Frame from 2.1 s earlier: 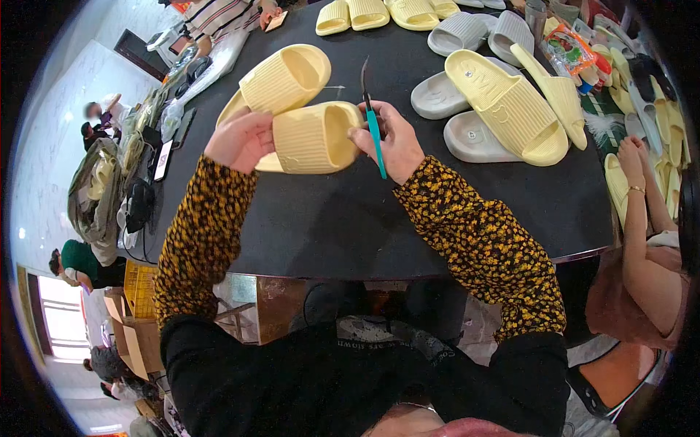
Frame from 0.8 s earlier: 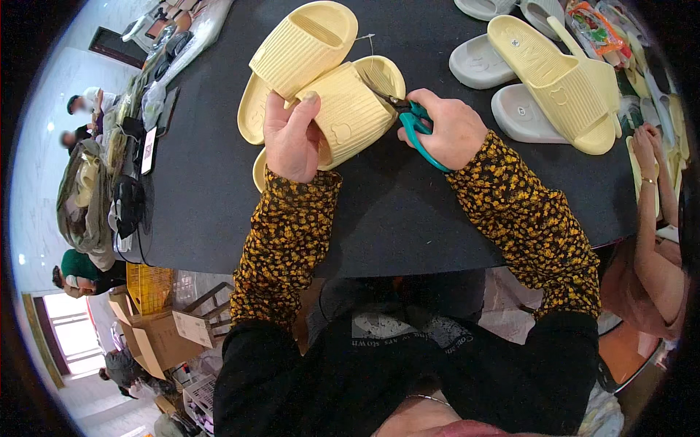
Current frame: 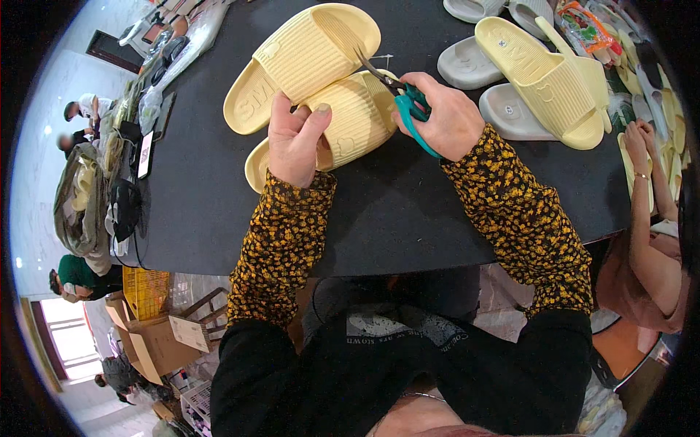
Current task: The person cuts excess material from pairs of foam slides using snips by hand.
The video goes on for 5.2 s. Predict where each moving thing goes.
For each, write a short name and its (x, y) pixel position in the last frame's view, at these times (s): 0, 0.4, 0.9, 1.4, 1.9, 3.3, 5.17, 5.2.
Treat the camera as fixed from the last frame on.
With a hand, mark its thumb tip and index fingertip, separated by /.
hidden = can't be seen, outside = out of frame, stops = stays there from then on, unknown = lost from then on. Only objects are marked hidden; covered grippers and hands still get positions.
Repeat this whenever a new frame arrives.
teal-handled snips: (402, 95) (405, 96) (408, 89) (412, 87) (412, 83) (418, 84) (454, 63) (453, 62)
pair of yellow foam slides: (317, 87) (320, 92) (324, 92) (326, 89) (323, 90) (340, 111) (390, 143) (389, 142)
left hand: (325, 108)/(305, 74) (337, 117)/(315, 75) (343, 125)/(321, 77) (344, 125)/(324, 78) (353, 128)/(336, 81) (330, 107)/(322, 78) (310, 104)/(311, 135) (309, 104)/(310, 133)
right hand: (397, 115)/(408, 84) (394, 113)/(405, 80) (396, 107)/(408, 74) (400, 106)/(411, 75) (399, 107)/(420, 68) (407, 97)/(420, 68) (436, 71)/(454, 50) (435, 71)/(453, 50)

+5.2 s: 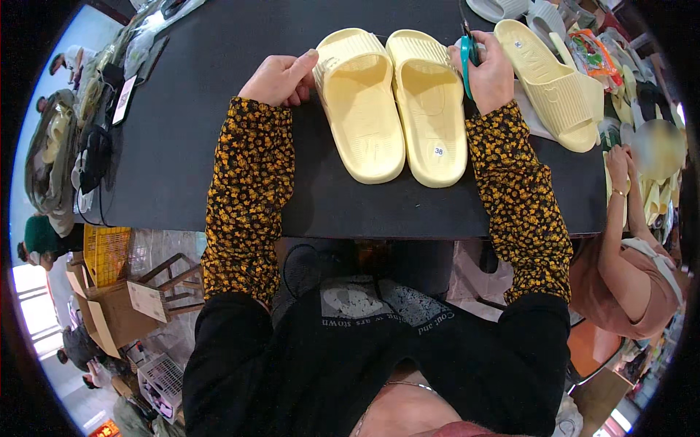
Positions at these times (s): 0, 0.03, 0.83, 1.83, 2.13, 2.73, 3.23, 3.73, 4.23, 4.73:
teal-handled snips: (467, 46) (466, 45) (459, 46) (470, 103) (446, 106) (395, 104) (469, 33) (443, 70) (422, 83) (499, 3)
pair of yellow foam slides: (394, 104) (393, 103) (396, 100) (393, 140) (393, 140) (384, 137) (451, 86) (410, 123) (409, 127) (495, 46)
left hand: (318, 53)/(309, 87) (316, 53)/(308, 85) (318, 47)/(322, 51) (328, 55)/(318, 70) (330, 55)/(324, 60) (323, 50)/(325, 63) (329, 50)/(333, 64) (315, 44)/(322, 54) (307, 40)/(314, 46) (308, 42)/(317, 48)
right hand: (448, 49)/(468, 35) (448, 48)/(467, 35) (446, 53)/(469, 37) (455, 111)/(474, 80) (439, 118)/(458, 87) (396, 116)/(403, 91) (468, 44)/(473, 17) (430, 83)/(443, 50) (418, 96)/(427, 68) (502, 14)/outside

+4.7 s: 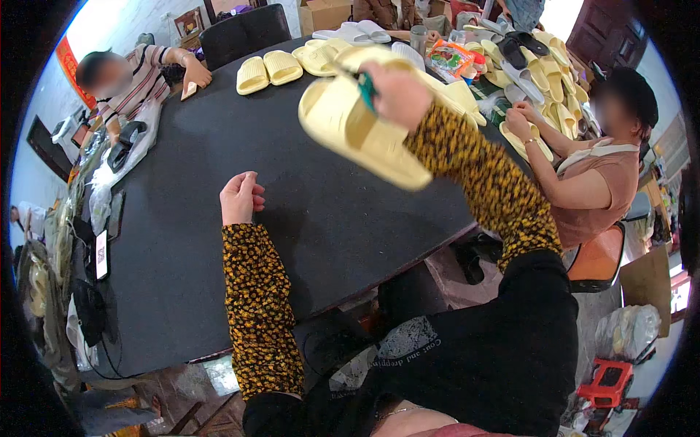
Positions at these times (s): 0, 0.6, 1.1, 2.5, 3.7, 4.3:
teal-handled snips: (363, 83) (398, 69) (342, 158) hidden (352, 165) (352, 168)
pair of yellow foam slides: (372, 118) (392, 89) (372, 101) stops
left hand: (250, 172)/(257, 175) (255, 171)/(261, 174) (266, 172)/(270, 175) unknown
right hand: (368, 90)/(366, 75) (403, 75)/(405, 62) (339, 174)/(336, 157) (335, 183)/(328, 175) (346, 176)/(335, 160) (348, 181)/(336, 160)

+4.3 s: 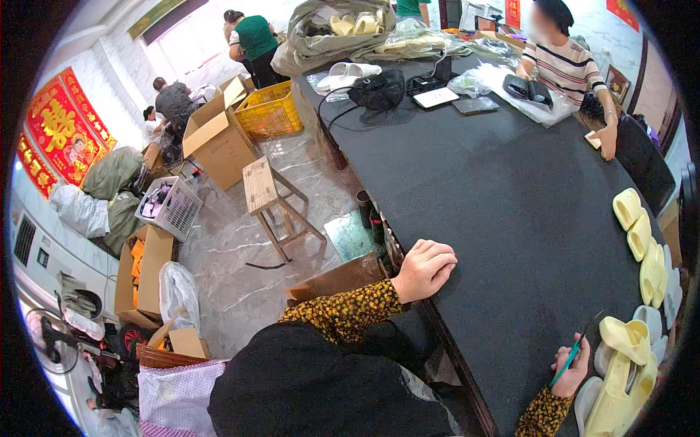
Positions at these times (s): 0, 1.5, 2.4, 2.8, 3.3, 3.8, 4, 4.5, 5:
teal-handled snips: (574, 351) (558, 352) stops
right hand: (564, 350)/(580, 333) (551, 352)/(569, 335) (548, 357)/(564, 338) (548, 355)/(565, 335) (547, 358)/(564, 337) (547, 357)/(564, 336) (547, 356)/(565, 335) stops

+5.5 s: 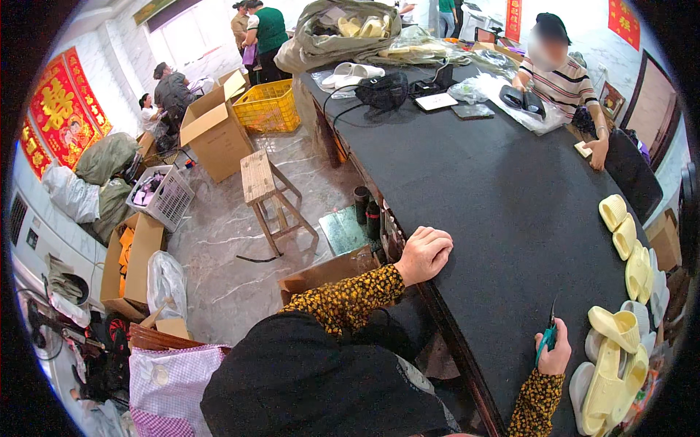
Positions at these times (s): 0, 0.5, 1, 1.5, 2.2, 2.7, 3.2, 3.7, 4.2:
teal-handled snips: (549, 333) (564, 342) (568, 339) (565, 317) (562, 318) (567, 319) (580, 323) (576, 327) (577, 321)
pair of yellow foam slides: (618, 225) (618, 225) (618, 225) (614, 218) (617, 221) (595, 245) (556, 336) (541, 319) (533, 294)
left hand: (448, 249)/(449, 246) (547, 254)/(549, 251) (590, 237)/(589, 237) (600, 223)/(611, 214) (591, 222)/(591, 212) (554, 250)/(558, 242) (483, 365)/(511, 359) (532, 299)/(543, 281) (531, 280)/(534, 272)
right hand: (541, 338)/(557, 319) (551, 343)/(566, 329) (564, 329)/(568, 322) (565, 313)/(568, 309) (563, 313)/(564, 307) (561, 315)/(569, 311) (574, 319)/(583, 316) stops

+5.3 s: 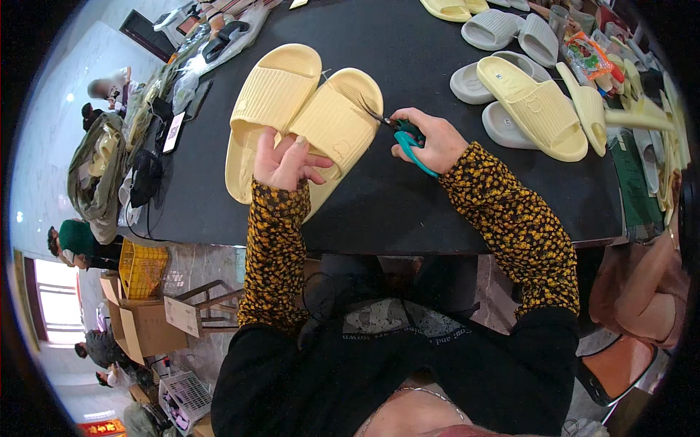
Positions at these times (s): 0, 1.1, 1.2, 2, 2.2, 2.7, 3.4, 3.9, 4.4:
teal-handled snips: (402, 132) (398, 132) (398, 132) (401, 125) (404, 126) (432, 101) (425, 113) (428, 117) (427, 121)
pair of yellow foam slides: (301, 126) (303, 138) (303, 138) (308, 135) (309, 135) (330, 120) (346, 139) (352, 133) (353, 132)
left hand: (301, 139)/(289, 119) (326, 169)/(310, 135) (326, 171)/(310, 135) (339, 174)/(318, 140) (337, 172)/(318, 136) (322, 119)/(316, 100) (337, 151)/(323, 125) (351, 128)/(342, 126) (348, 137)/(338, 132)
right hand: (396, 152)/(397, 122) (393, 149)/(393, 116) (394, 149)/(393, 116) (393, 138)/(395, 107) (395, 138)/(400, 107) (416, 107)/(423, 89) (412, 117)/(417, 101) (416, 122)/(421, 103) (417, 132)/(421, 110)

